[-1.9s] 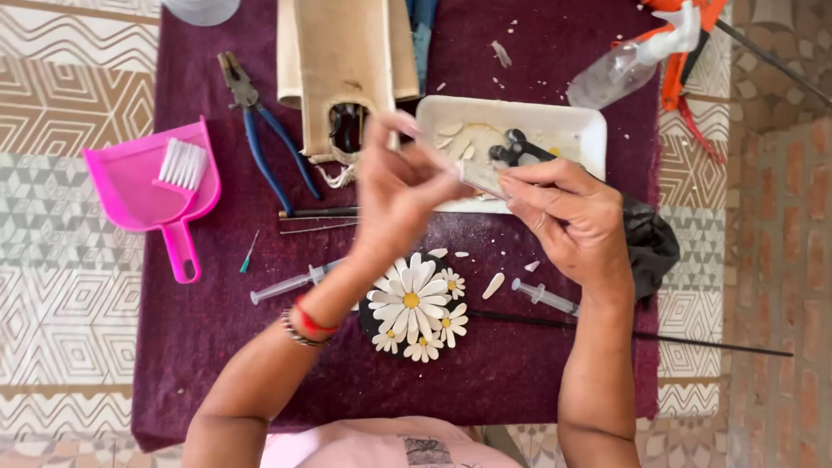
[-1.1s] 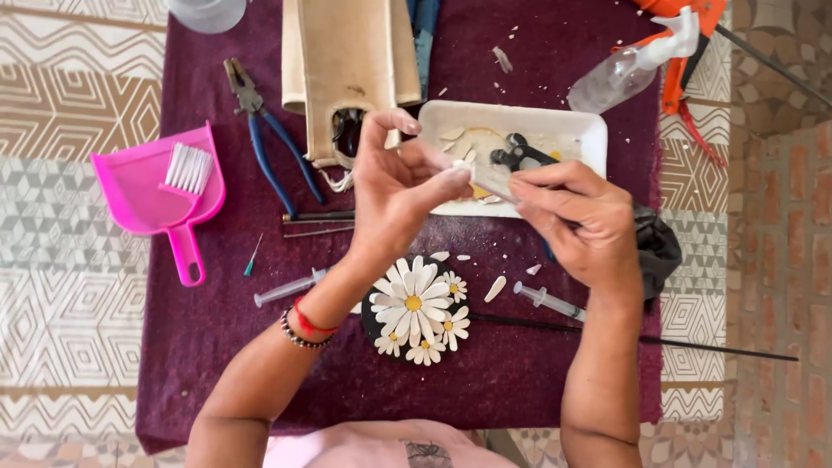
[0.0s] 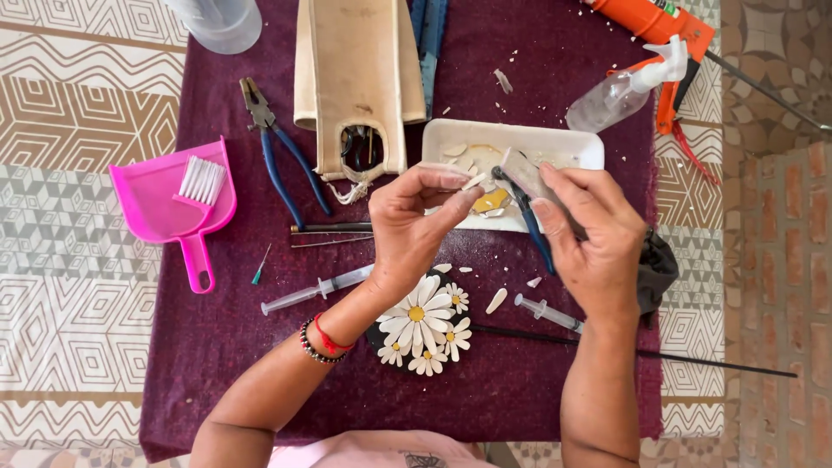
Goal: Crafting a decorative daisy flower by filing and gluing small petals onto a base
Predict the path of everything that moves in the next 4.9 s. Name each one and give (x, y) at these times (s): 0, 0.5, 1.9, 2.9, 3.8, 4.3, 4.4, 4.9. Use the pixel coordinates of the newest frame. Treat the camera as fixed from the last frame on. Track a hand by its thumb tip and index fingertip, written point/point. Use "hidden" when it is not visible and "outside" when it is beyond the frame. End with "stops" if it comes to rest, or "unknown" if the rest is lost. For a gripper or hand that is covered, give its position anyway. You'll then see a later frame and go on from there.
gray nail file: (536, 182) (501, 185) (502, 190) (568, 199) (495, 199) (496, 212) (503, 215) (503, 211)
left hand: (477, 192)/(462, 179) (469, 188)/(457, 193) (475, 195)/(459, 193) (482, 200)/(465, 188) (475, 202)/(444, 167) (478, 215)/(450, 164) (479, 215)/(452, 161) (479, 210)/(441, 153)
right hand: (539, 195)/(542, 168) (508, 199)/(508, 174) (512, 207)/(512, 184) (559, 181)/(562, 157) (505, 207)/(491, 188) (510, 213)/(486, 206) (518, 216)/(495, 210) (518, 219)/(495, 207)

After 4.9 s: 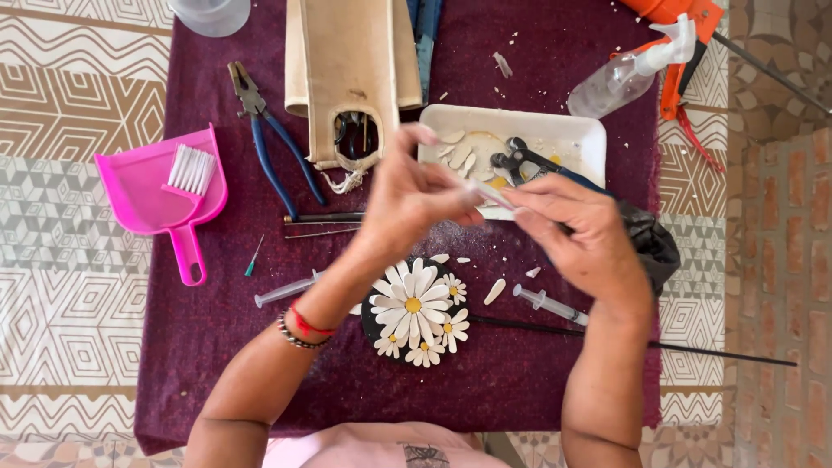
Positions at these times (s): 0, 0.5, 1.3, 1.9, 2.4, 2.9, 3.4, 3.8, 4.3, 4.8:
gray nail file: (502, 199) (494, 207) (487, 201) (548, 170) (541, 170) (544, 169) (531, 175) (505, 187) (493, 195) (493, 197)
left hand: (476, 198)/(437, 139) (496, 220)/(460, 155) (496, 217)/(462, 156) (464, 170)/(468, 150) (461, 169)/(468, 144) (466, 165)/(468, 151) (476, 175)/(476, 163) (477, 178)/(470, 164) (489, 204)/(449, 151) (490, 208)/(451, 149)
right hand: (517, 208)/(494, 195) (507, 218)/(489, 200) (505, 215)/(491, 197) (558, 183)/(551, 157) (547, 180)/(546, 155) (549, 182)/(548, 154) (540, 193)/(534, 163) (518, 203)/(505, 179) (507, 215)/(496, 190) (506, 213)/(494, 191)

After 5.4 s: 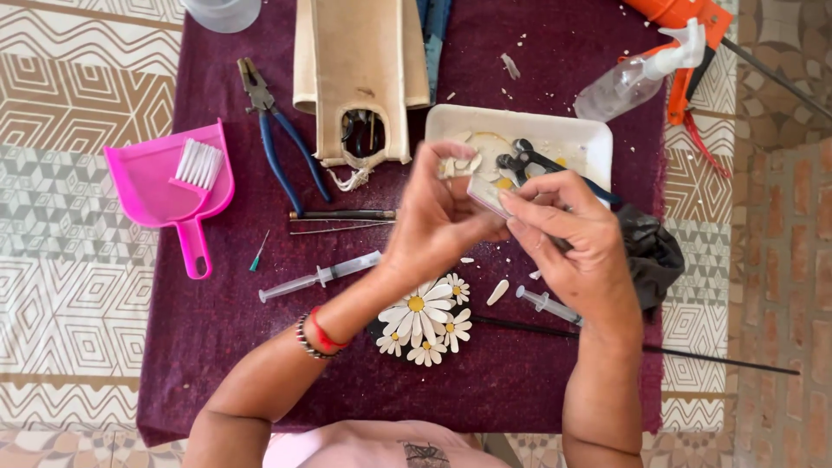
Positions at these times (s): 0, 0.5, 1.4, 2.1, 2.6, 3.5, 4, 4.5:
small white petal piece: hidden (484, 183) hidden hidden hidden (476, 179) (490, 180) (504, 188)
gray nail file: (495, 200) (516, 203) (500, 192) (496, 197) (501, 207) (517, 210) (505, 225) (510, 225)
left hand: (508, 220)/(476, 154) (484, 192)/(443, 127) (488, 191)/(436, 140) (477, 193)/(434, 138) (487, 204)/(451, 123) (477, 184)/(433, 115) (488, 193)/(486, 168) (502, 206)/(493, 201)
right hand: (508, 220)/(498, 199) (531, 223)/(520, 202) (513, 212)/(508, 185) (508, 216)/(501, 190) (510, 222)/(502, 199) (536, 238)/(525, 208) (494, 235)/(496, 220) (512, 231)/(511, 221)

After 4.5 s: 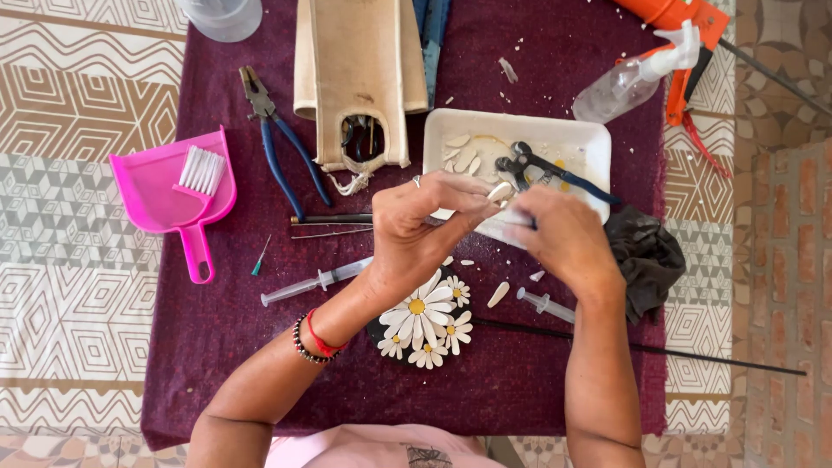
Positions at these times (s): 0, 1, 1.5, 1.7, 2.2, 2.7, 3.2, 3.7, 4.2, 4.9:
small white petal piece: (499, 192) (471, 286) (477, 305) (470, 312) (459, 305) (459, 304) (460, 304) (458, 303) (458, 305) (455, 317)
gray nail file: (510, 229) (524, 239) stops
left hand: (498, 211)/(489, 205) (465, 287)/(458, 295) (468, 311)/(460, 319) (423, 295)/(442, 291) (409, 296)/(424, 288) (406, 297)/(422, 290) (405, 301)/(423, 292) (406, 302)/(422, 293) (407, 300)/(423, 293) (413, 304)/(432, 289)
right hand: (512, 235)/(510, 225) (474, 286)/(479, 283) (481, 306)/(484, 296) (475, 314)/(473, 305) (468, 311)/(457, 309) (472, 310)/(456, 310) (475, 305)/(463, 305) (465, 315)/(459, 309) (464, 316)/(457, 308) (458, 320)/(457, 316)

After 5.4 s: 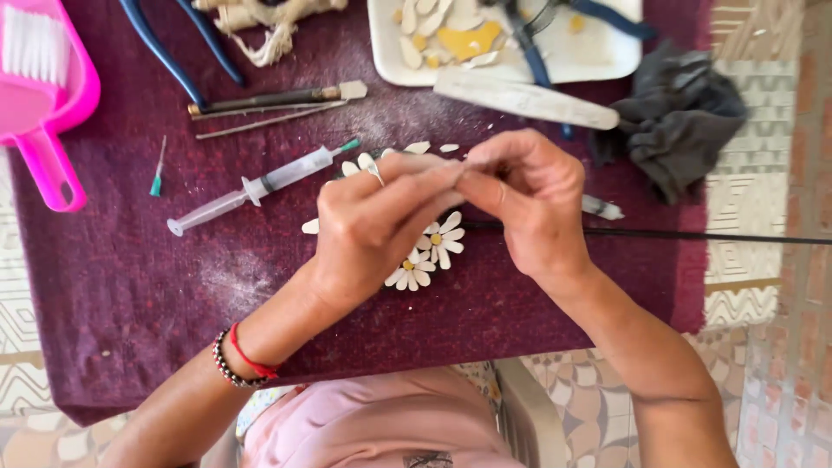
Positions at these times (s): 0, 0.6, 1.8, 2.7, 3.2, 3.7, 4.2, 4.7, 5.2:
small white petal piece: (441, 160) (446, 59) (417, 46) (411, 35) (403, 38) (416, 64) (419, 61) (427, 69) (427, 73)
gray nail file: (526, 100) (530, 114) (497, 92) stops
blue-handled wheeled tile nippers: (536, 18) (536, 18) (529, 18) outside (618, 13) (465, 75) (448, 102) (446, 108) (447, 112)
left hand: (453, 194)/(455, 170) (445, 63)/(441, 60) (415, 53)/(414, 41) (404, 51)/(409, 43) (398, 44)/(389, 33) (403, 60)/(407, 58) (418, 66)/(421, 48) (423, 77)/(426, 59) (423, 78)/(426, 64)
right hand: (459, 178)/(476, 162) (588, 129)/(589, 107) (524, 88)/(604, 53) outside outside (493, 173)/(476, 154) (499, 211)/(465, 174) (505, 223)/(468, 176) (507, 221)/(471, 178)

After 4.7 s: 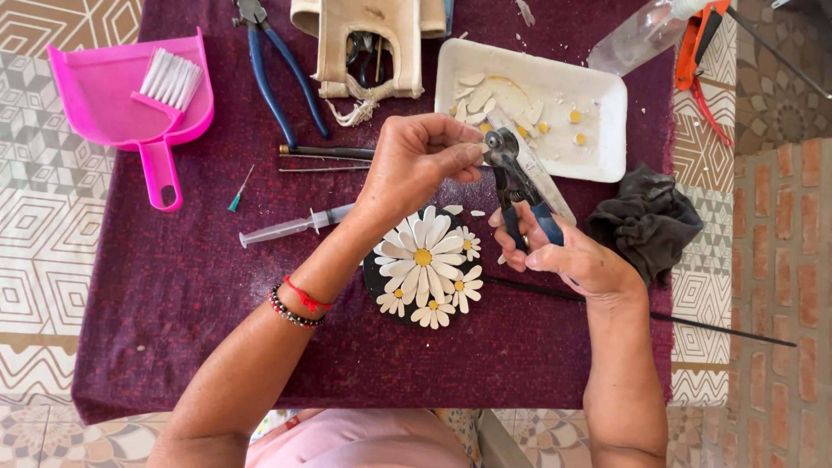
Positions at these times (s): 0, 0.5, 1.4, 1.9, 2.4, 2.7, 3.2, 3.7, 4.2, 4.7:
right hand: (530, 272)/(501, 232) (530, 272)/(502, 234) (532, 276)/(495, 230) (533, 278)/(498, 238) (533, 280)/(497, 238) (531, 277)/(499, 239) (527, 275)/(498, 235) (529, 279)/(491, 232) (518, 271)/(521, 245) (530, 271)/(493, 225)

